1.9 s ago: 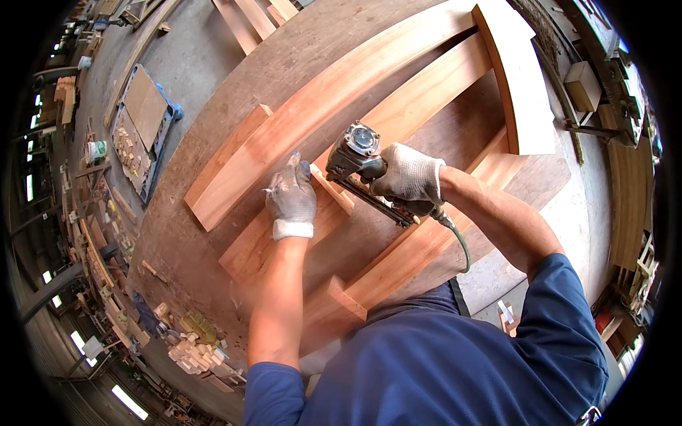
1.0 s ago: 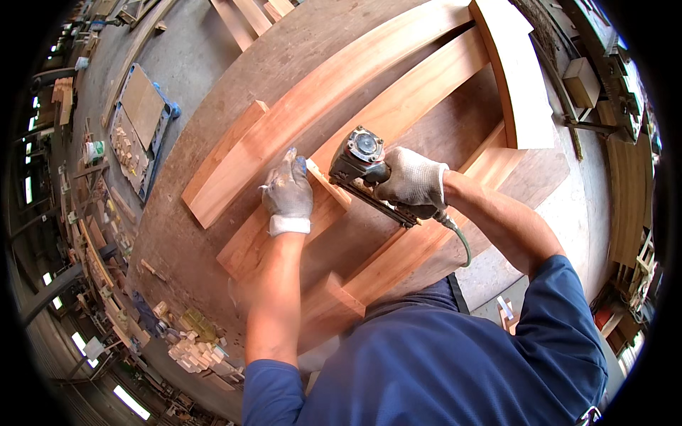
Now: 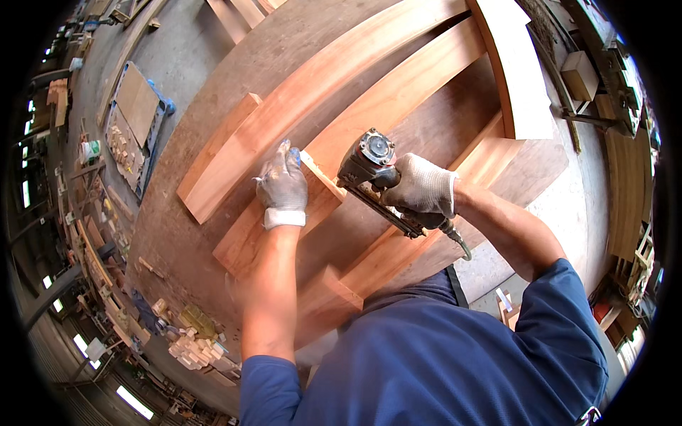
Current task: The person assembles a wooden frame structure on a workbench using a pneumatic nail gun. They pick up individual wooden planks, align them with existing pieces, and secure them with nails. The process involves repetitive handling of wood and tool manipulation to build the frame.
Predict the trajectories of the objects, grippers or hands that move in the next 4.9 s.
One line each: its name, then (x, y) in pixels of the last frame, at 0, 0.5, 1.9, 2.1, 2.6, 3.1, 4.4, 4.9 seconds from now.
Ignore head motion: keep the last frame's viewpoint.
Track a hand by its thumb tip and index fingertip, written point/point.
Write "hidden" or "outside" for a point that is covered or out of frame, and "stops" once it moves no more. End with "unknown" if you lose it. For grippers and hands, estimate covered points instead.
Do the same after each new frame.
pneumatic nail gun: (374, 173) (374, 175) (400, 177) (416, 188) (418, 210) (435, 223) (392, 217) (399, 225)
long wooden plank with end blocks: (384, 105) (384, 105) (384, 105) (384, 105) (384, 105) (372, 109) (372, 172) (372, 172)
left hand: (294, 151)/(287, 143) (293, 151)/(287, 143) (295, 149)/(287, 141) (286, 148)/(277, 137) (260, 202)/(221, 196) (313, 186)/(265, 165) (268, 182)/(220, 160) (259, 175)/(221, 125)
right hand: (388, 199)/(390, 195) (387, 200)/(390, 196) (406, 206)/(405, 202) (422, 211)/(418, 201) (430, 234)/(422, 218) (438, 244)/(433, 229) (410, 231)/(402, 205) (503, 135)/(555, 116)

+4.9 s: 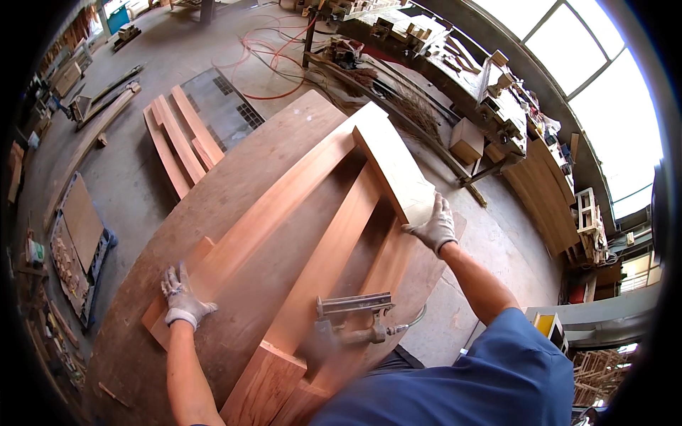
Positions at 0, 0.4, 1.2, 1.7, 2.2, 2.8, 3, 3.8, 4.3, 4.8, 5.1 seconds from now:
short wide wooden block: (394, 168) (395, 170) (300, 283) (202, 300) stops
left hand: (216, 308)/(178, 263) (221, 312)/(184, 270) (206, 271)/(222, 262) (152, 333)/(143, 329) (162, 330)/(153, 333) (169, 339)/(169, 339) (187, 350)/(169, 346) (202, 354)/(168, 341) stops
right hand: (402, 230)/(439, 195) (403, 226)/(437, 197) (386, 303)/(377, 244) (252, 222)/(255, 248) (223, 263)/(245, 261) (241, 271)/(247, 247) (262, 279)/(230, 243) (258, 269)/(228, 250) stops

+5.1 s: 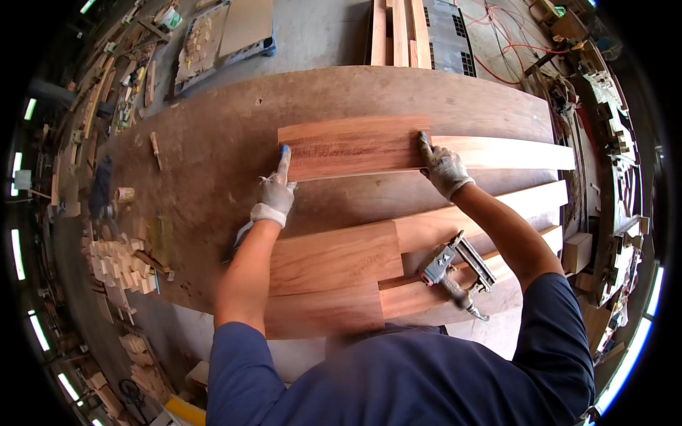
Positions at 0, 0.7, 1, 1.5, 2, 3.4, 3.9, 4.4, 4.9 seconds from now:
pneumatic nail gun: (448, 268) (448, 268) (449, 263) (486, 219) (259, 120) (242, 164) (239, 166) (267, 122) (487, 216)
short wide wooden block: (355, 147) (356, 146) (356, 145) (360, 144) (356, 147) (370, 154) (372, 154) (351, 146) (356, 147)
left hand: (292, 186)/(284, 150) (305, 171)/(311, 147) (306, 172)/(311, 148) (327, 166)/(329, 143) (344, 166)/(341, 142) (355, 163)/(351, 142) (357, 164)/(352, 143) (342, 165)/(342, 143) (295, 185)/(290, 151)
right hand: (426, 168)/(421, 133) (445, 286)/(468, 252) (444, 290)/(458, 254) (498, 241)/(499, 229) (302, 131)/(307, 119) (274, 155)/(283, 150) (270, 155)/(279, 150) (308, 140)/(320, 130) (493, 236)/(490, 228)

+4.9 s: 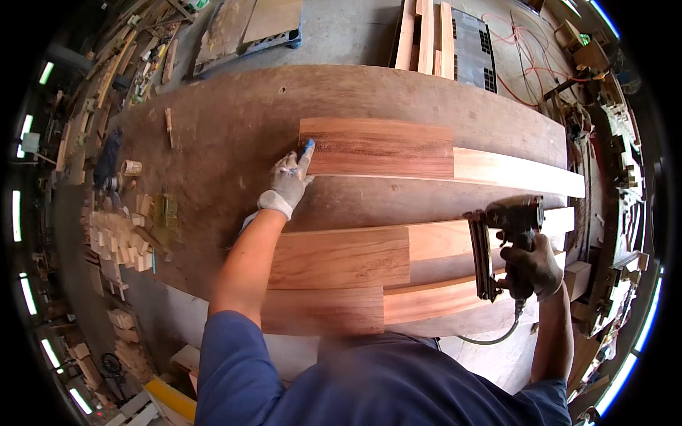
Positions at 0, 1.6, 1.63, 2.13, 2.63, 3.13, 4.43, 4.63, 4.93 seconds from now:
pneumatic nail gun: (507, 234) (490, 192) (489, 191) (482, 179) (479, 177) (479, 177) (485, 165) (482, 163) (490, 144)
left hand: (311, 178)/(310, 143) (436, 120)/(417, 120) stops
right hand: (507, 255)/(504, 247) (485, 212)/(482, 210) (484, 211)/(482, 209) (477, 198)/(477, 198) (477, 198)/(473, 198) (477, 199)/(473, 199) (481, 186)/(479, 187) (477, 186)/(477, 186) (497, 170)/(496, 169)

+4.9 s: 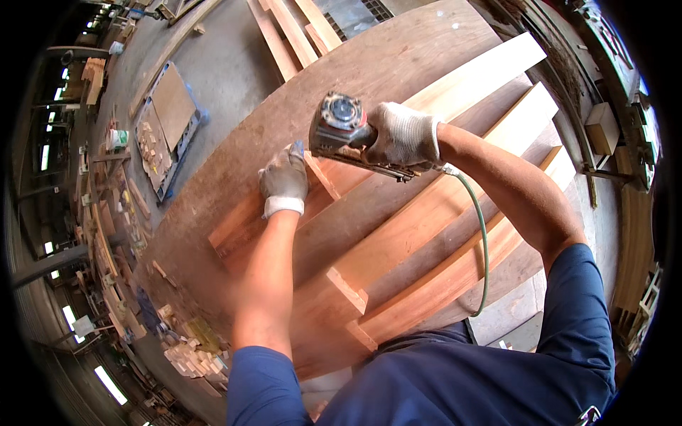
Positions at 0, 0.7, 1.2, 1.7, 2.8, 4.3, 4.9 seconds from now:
pneumatic nail gun: (345, 133) (352, 151) (349, 153) (346, 134) (333, 133) (363, 164) (361, 165)
right hand: (373, 156)/(378, 149) (374, 171)/(373, 163) (367, 172)/(369, 169) (363, 160)/(367, 162) (350, 157)/(350, 158) (377, 191)/(378, 191) (375, 191)/(374, 190)

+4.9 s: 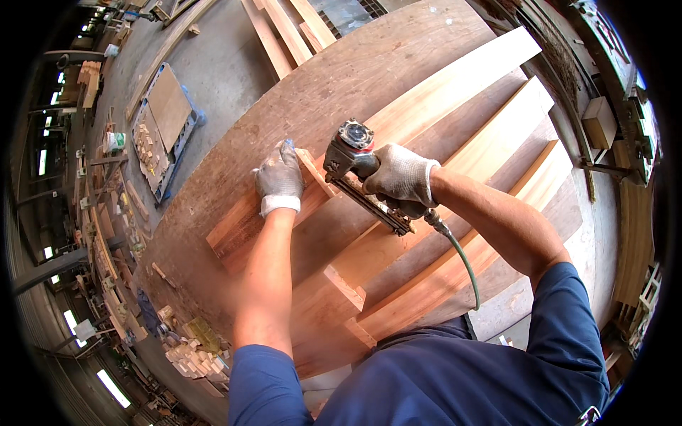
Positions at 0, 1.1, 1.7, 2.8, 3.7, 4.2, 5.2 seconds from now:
pneumatic nail gun: (355, 162) (402, 201) (408, 227) (174, 233) (191, 239) stops
short wide wooden block: (265, 207) (268, 209) (270, 209) (265, 213) (263, 213) (258, 221) (256, 221)
left hand: (285, 144)/(283, 149) (305, 223)/(273, 195) (297, 223)/(273, 194) (244, 225)/(233, 225) (248, 221)/(235, 221) (246, 228)/(236, 231) (244, 229)/(232, 227)
right hand: (369, 188)/(368, 187) (407, 229)/(409, 220) (409, 255)/(409, 241) (183, 237)/(187, 232) (196, 242)/(199, 234) (196, 240)/(200, 225) (196, 241)/(199, 236)

